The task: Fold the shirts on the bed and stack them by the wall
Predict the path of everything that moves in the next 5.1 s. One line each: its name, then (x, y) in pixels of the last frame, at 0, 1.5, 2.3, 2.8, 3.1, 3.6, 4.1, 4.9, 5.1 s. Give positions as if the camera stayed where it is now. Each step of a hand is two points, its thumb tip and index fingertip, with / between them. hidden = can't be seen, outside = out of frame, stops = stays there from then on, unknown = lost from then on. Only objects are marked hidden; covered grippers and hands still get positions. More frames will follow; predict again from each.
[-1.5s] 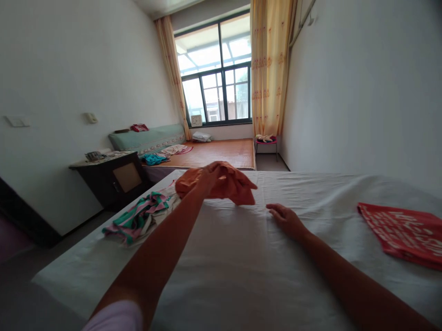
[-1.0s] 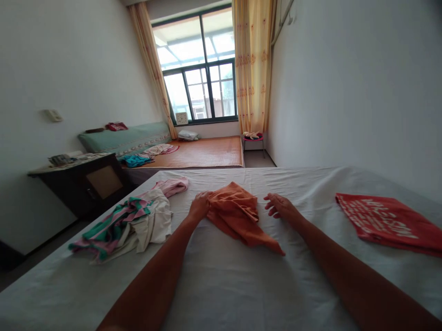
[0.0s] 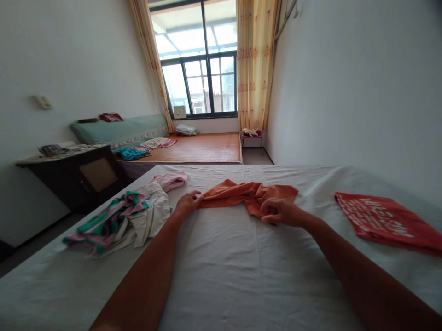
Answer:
orange T-shirt: (247, 196) (246, 212) (244, 213) (245, 219) (242, 202) (245, 205) (246, 209) stops
left hand: (202, 197)/(201, 194) (210, 173)/(215, 167) (191, 222)/(194, 224) (189, 226)/(191, 226) (201, 188)/(202, 189) (204, 203)/(207, 199) (202, 214)/(206, 209) (200, 210)/(201, 210) (199, 210)/(201, 210)
right hand: (264, 219)/(266, 214) (292, 166)/(291, 165) (297, 237)/(288, 238) (294, 243)/(294, 248) (284, 199)/(279, 201) (302, 233)/(294, 229) (298, 230)/(286, 229) (287, 202)/(284, 201) (291, 212)/(285, 212)

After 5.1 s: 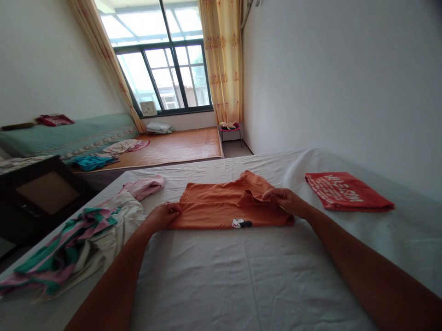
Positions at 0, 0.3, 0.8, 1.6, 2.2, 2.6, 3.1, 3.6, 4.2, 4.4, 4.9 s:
left hand: (179, 215)/(181, 214) (188, 204)/(190, 203) (247, 200)/(247, 197) (238, 201)/(246, 202) (244, 205)/(251, 206) (233, 194)/(233, 189) (194, 189)/(191, 185) (192, 187)/(195, 182) (183, 198)/(189, 199) (183, 200)/(189, 200) (221, 205)/(231, 203)
right hand: (269, 200)/(264, 201) (277, 201)/(269, 198) (270, 195)/(264, 194) (274, 198)/(269, 202) (269, 198)/(262, 198) (251, 217)/(246, 202) (252, 215)/(246, 202) (256, 172)/(255, 169) (268, 195)/(266, 197) (273, 204)/(261, 198) (274, 214)/(269, 216)

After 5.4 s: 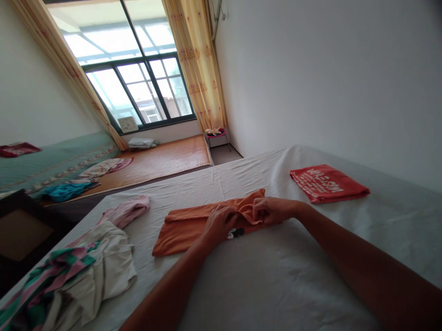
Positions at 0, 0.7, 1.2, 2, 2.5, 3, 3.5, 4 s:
orange T-shirt: (211, 223) (210, 223) (211, 226) (217, 224) (202, 233) (225, 226) (281, 220) (272, 226)
left hand: (237, 217)/(238, 215) (233, 211)/(236, 200) (227, 214)/(230, 214) (189, 211)/(188, 204) (173, 221)/(164, 227) (185, 206)/(183, 206) (264, 193)/(259, 188) (238, 210)/(239, 201)
right hand: (265, 226)/(259, 224) (258, 203)/(258, 200) (248, 212)/(244, 216) (264, 195)/(265, 194) (248, 213)/(242, 214) (259, 186)/(254, 185) (274, 177)/(269, 177) (245, 210)/(236, 200)

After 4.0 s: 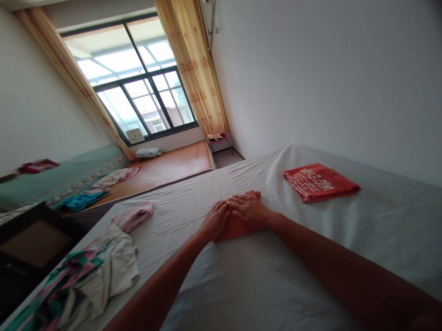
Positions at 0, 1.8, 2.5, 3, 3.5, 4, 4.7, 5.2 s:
orange T-shirt: (238, 222) hidden (319, 179) stops
pink and green striped shirt: (59, 287) (59, 287) (59, 310) (74, 248) (202, 218) (219, 220) (213, 207) (217, 205)
left hand: (229, 212)/(231, 203) (224, 228)/(227, 217) (75, 277)/(90, 265) (92, 194)/(95, 195) (163, 147)/(171, 149) (175, 187)/(179, 181) (160, 210)/(162, 202) (191, 223)/(195, 221)

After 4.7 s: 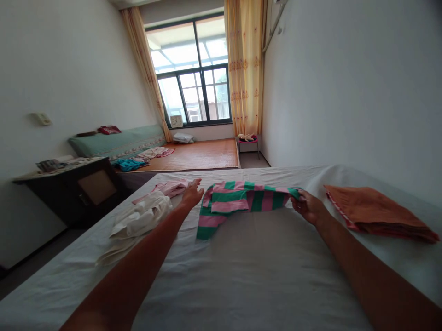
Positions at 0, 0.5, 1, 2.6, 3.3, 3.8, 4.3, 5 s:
pink and green striped shirt: (245, 200) (250, 199) (246, 199) hidden (254, 229) (258, 236) (254, 225) (254, 225)
left hand: (204, 187)/(205, 181) (226, 206)/(228, 206) (230, 210)/(229, 209) (193, 255)/(211, 246) (224, 195)/(228, 195) (232, 204)/(234, 196) (208, 174)/(210, 165) (208, 227)/(217, 225)
right hand: (297, 192)/(297, 190) (294, 189)/(295, 190) (284, 185)/(283, 186) unknown

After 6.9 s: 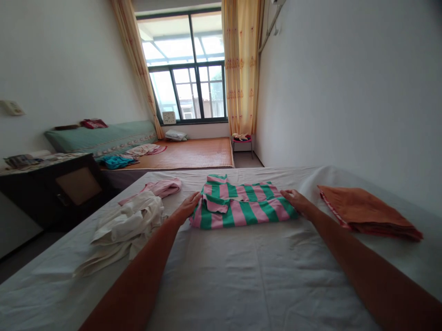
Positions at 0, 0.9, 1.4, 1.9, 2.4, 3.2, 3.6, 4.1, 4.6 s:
left hand: (205, 194)/(207, 194) (228, 215)/(234, 208) (242, 232)/(247, 219) (203, 209)/(209, 207) (214, 219)/(214, 216) (224, 221)/(227, 209) (195, 202)/(199, 200) (203, 212)/(198, 214) (199, 218)/(204, 204)
right hand: (280, 192)/(282, 192) (262, 214)/(253, 207) (273, 210)/(273, 199) (273, 210)/(273, 200) (273, 209)/(271, 200) (266, 198)/(267, 190) (276, 204)/(277, 201) (281, 200)/(277, 199) (288, 212)/(277, 203)

